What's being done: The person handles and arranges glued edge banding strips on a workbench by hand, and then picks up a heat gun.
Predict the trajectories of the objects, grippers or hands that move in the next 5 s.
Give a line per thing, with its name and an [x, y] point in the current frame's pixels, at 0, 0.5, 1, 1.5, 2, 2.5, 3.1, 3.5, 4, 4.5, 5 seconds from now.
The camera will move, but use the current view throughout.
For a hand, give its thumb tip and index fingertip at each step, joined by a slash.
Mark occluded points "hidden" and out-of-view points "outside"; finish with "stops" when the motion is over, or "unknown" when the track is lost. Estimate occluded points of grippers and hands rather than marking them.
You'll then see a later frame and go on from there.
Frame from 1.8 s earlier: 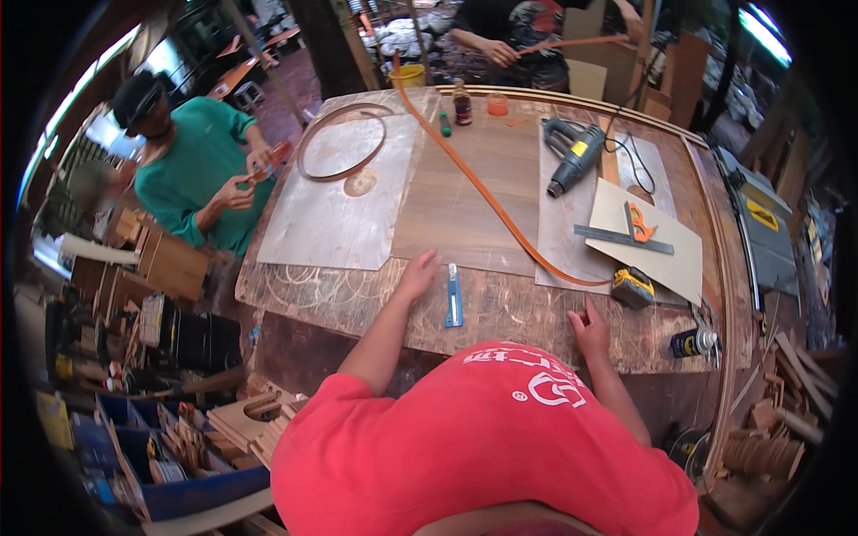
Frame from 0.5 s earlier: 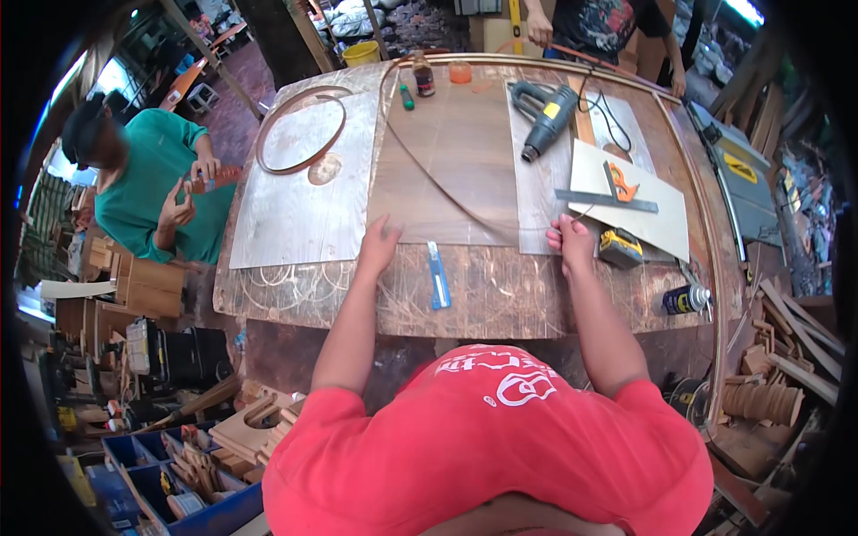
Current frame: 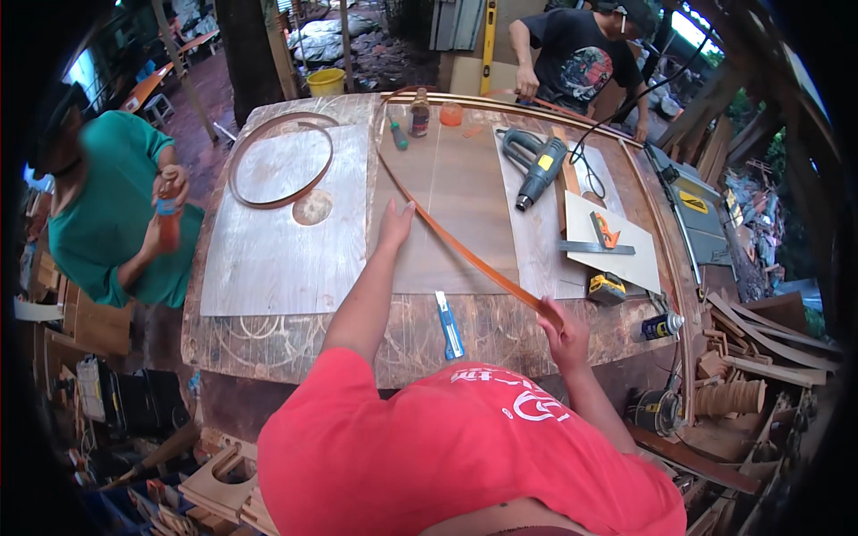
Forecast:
long orange edge banding strip: [418, 210] [410, 186] [412, 190] [413, 192] [409, 190] [385, 166] [388, 169] [399, 176] [418, 175] [413, 171] [391, 157]
left hand: [411, 200]/[392, 195] [411, 189]/[397, 175] [412, 188]/[400, 174] [413, 189]/[400, 172] [407, 185]/[397, 170] [264, 178]/[248, 173] [282, 190]/[274, 186] [287, 177]/[280, 172] [327, 96]/[325, 90] [372, 63]/[361, 71] [357, 53]/[344, 64]
right hand: [539, 318]/[551, 295] [533, 330]/[543, 310] [544, 334]/[556, 314] [546, 339]/[557, 323] [549, 331]/[557, 315] [564, 326]/[570, 310] [559, 320]/[573, 303] [557, 319]/[574, 301] [555, 298]/[566, 284] [535, 293]/[544, 276] [546, 280]/[553, 264]

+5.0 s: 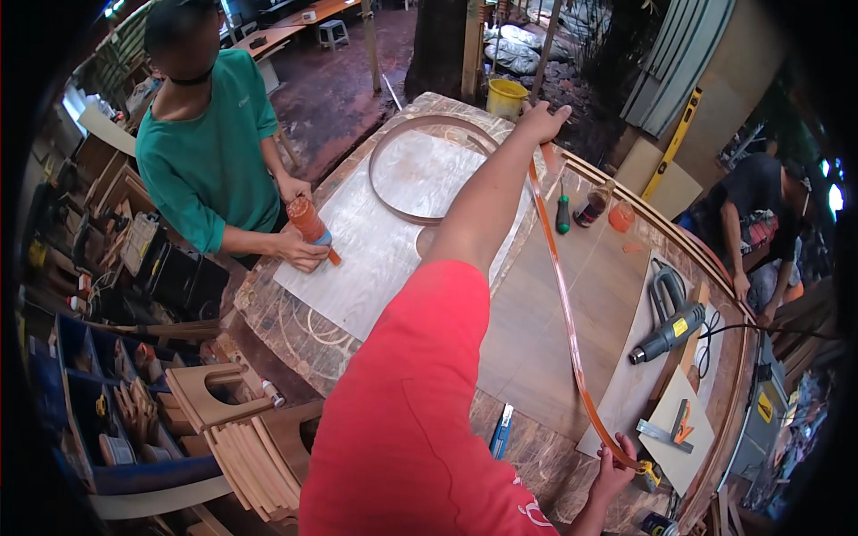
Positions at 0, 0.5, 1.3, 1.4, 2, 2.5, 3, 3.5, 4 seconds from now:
long orange edge banding strip: [550, 241] [554, 265] [564, 253] [553, 256] [569, 258] [565, 269] [560, 275] stops
left hand: [567, 102]/[546, 104] [544, 72]/[547, 84] [587, 97]/[581, 100] [578, 96]/[572, 96] [596, 160]/[598, 135] [527, 400]/[544, 372] [489, 432]/[495, 405] [455, 460]/[454, 435] [403, 418]/[401, 394]
right hand: [607, 446]/[623, 434] [606, 443]/[633, 428] [629, 451]/[650, 431] [625, 451]/[645, 428] [618, 452]/[634, 435] [622, 439]/[638, 420] [624, 461]/[653, 433] [620, 479]/[624, 470] [522, 446]/[540, 411]

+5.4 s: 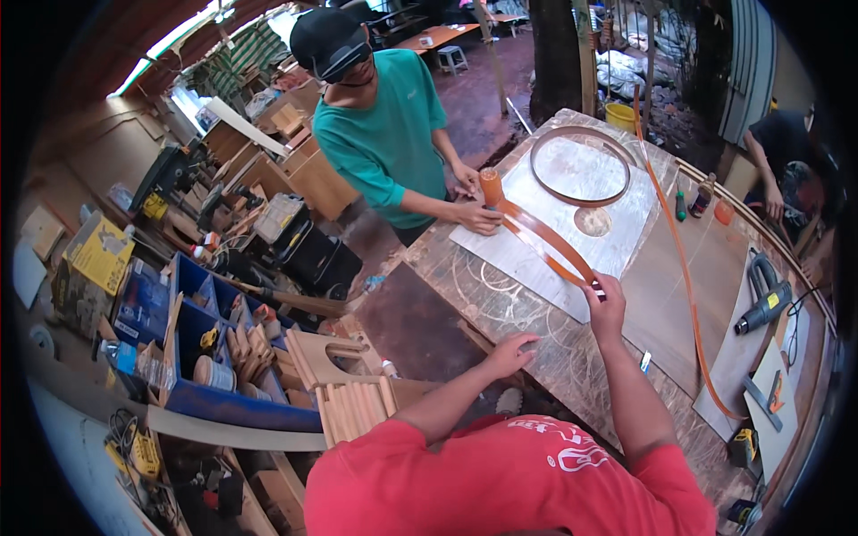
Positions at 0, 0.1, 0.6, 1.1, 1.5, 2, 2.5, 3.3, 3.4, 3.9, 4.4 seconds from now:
long orange edge banding strip: [560, 271] [560, 265] [571, 283] [585, 274] [602, 283] [620, 288] [644, 292] [654, 304] [659, 308] [667, 323] [682, 371]
left hand: [531, 351]/[537, 335] [534, 348]/[539, 333] [562, 346]/[569, 335] [558, 291]/[575, 289] [534, 262]/[556, 256] [548, 267]/[565, 259] [543, 254]/[564, 247] [543, 243]/[556, 237] [546, 244]/[559, 239] [568, 262]/[578, 259] [600, 303]/[609, 300]
right hand: [585, 284]/[594, 268] [588, 282]/[597, 269] [610, 281]/[616, 273] [618, 283]/[622, 275] [655, 283]/[657, 274] [677, 317]/[679, 308] [724, 346]/[728, 334] [760, 379]/[764, 362] [763, 382]/[766, 364] [778, 411]/[780, 395] [784, 458]/[789, 441]

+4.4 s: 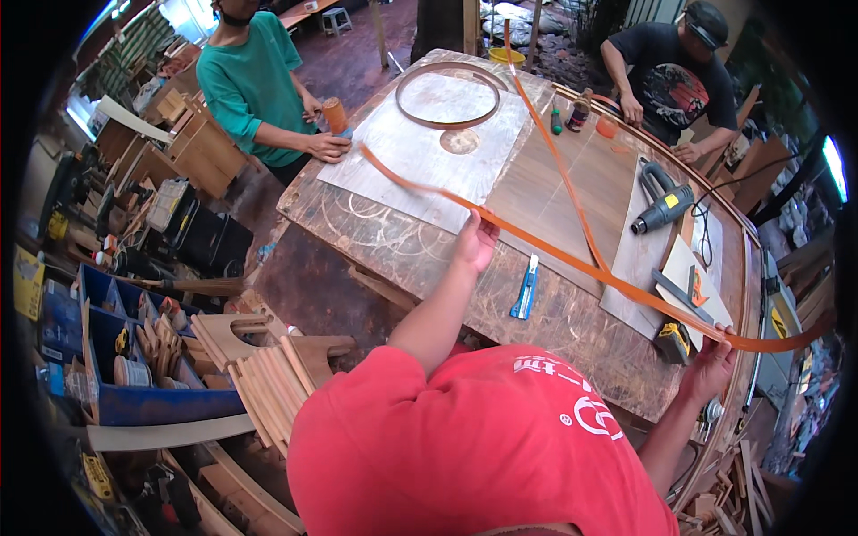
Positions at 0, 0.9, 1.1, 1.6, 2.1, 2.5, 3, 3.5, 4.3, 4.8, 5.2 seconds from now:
long orange edge banding strip: [576, 263] [601, 296] [600, 285] [598, 253] [594, 221] [588, 210] [577, 205] [567, 200] [576, 191] [574, 163] [573, 178]
coiled brown edge banding strip: [448, 95] [448, 95] [448, 95] [448, 95] [448, 95] [448, 95] [448, 95] [448, 95] [448, 95] [460, 83] [448, 88]
left hand: [472, 207]/[482, 205] [530, 202]/[539, 200] [536, 178]/[546, 177] [535, 134]/[545, 137] [538, 107]/[548, 110] [536, 104]/[547, 107] [527, 115]/[541, 120] [525, 127]/[540, 141] [536, 131]/[530, 127] [489, 101]/[484, 93] [466, 112]/[466, 111]
right hand: [728, 340]/[728, 324] [711, 408]/[716, 397] [705, 403]/[712, 391] [685, 364]/[693, 355] [674, 296]/[688, 294] [659, 262]/[672, 262] [648, 239]/[659, 240] [638, 209]/[649, 206] [635, 180]/[644, 176] [637, 182]/[646, 179] [625, 191]/[634, 188]

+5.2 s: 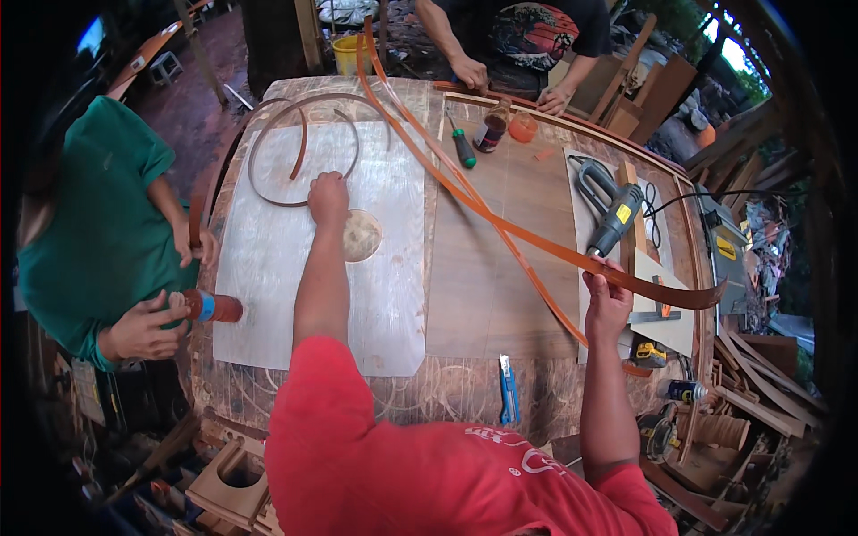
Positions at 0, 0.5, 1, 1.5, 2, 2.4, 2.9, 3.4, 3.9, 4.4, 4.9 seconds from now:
long orange edge banding strip: [507, 225] [479, 222] [446, 211] [442, 205] [449, 220] [459, 225] [481, 239] [454, 213] stops
coiled brown edge banding strip: [306, 150] [305, 171] stops
left hand: [341, 177]/[340, 174] [353, 206]/[350, 188] [431, 352]/[429, 331] [504, 355]/[505, 329] [495, 373]/[495, 348] [475, 384]/[473, 362] [473, 378]/[477, 351] [469, 378]/[471, 353] [467, 419]/[459, 403] [493, 438]/[488, 425] [432, 421]/[420, 408]
right hand: [600, 272]/[604, 256] [597, 295]/[603, 278] [554, 299]/[559, 285] [546, 300]/[558, 284] [561, 319]/[579, 298] [585, 338]/[602, 316] [602, 375]/[634, 353] [595, 399]/[617, 382] [589, 412]/[605, 388] [586, 411]/[601, 385] [582, 408]/[610, 378]

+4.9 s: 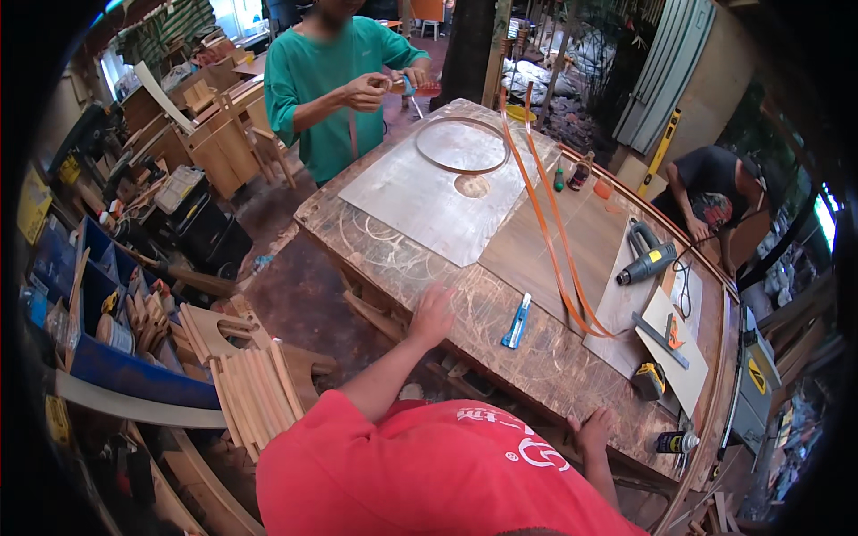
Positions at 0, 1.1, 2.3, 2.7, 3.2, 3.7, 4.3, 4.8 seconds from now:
left hand: [451, 311]/[452, 286] [437, 308]/[443, 289] [465, 372]/[469, 354] [459, 385]/[465, 367] [484, 376]/[494, 357] [468, 378]/[476, 358] [469, 381]/[476, 360] [506, 388]/[510, 371]
right hand: [569, 418]/[607, 404] [566, 430]/[614, 410] [576, 408]/[577, 405] [544, 406]/[547, 412] [570, 396]/[559, 394] [546, 404]/[544, 403] [556, 394]/[544, 386] [525, 383]/[515, 389]

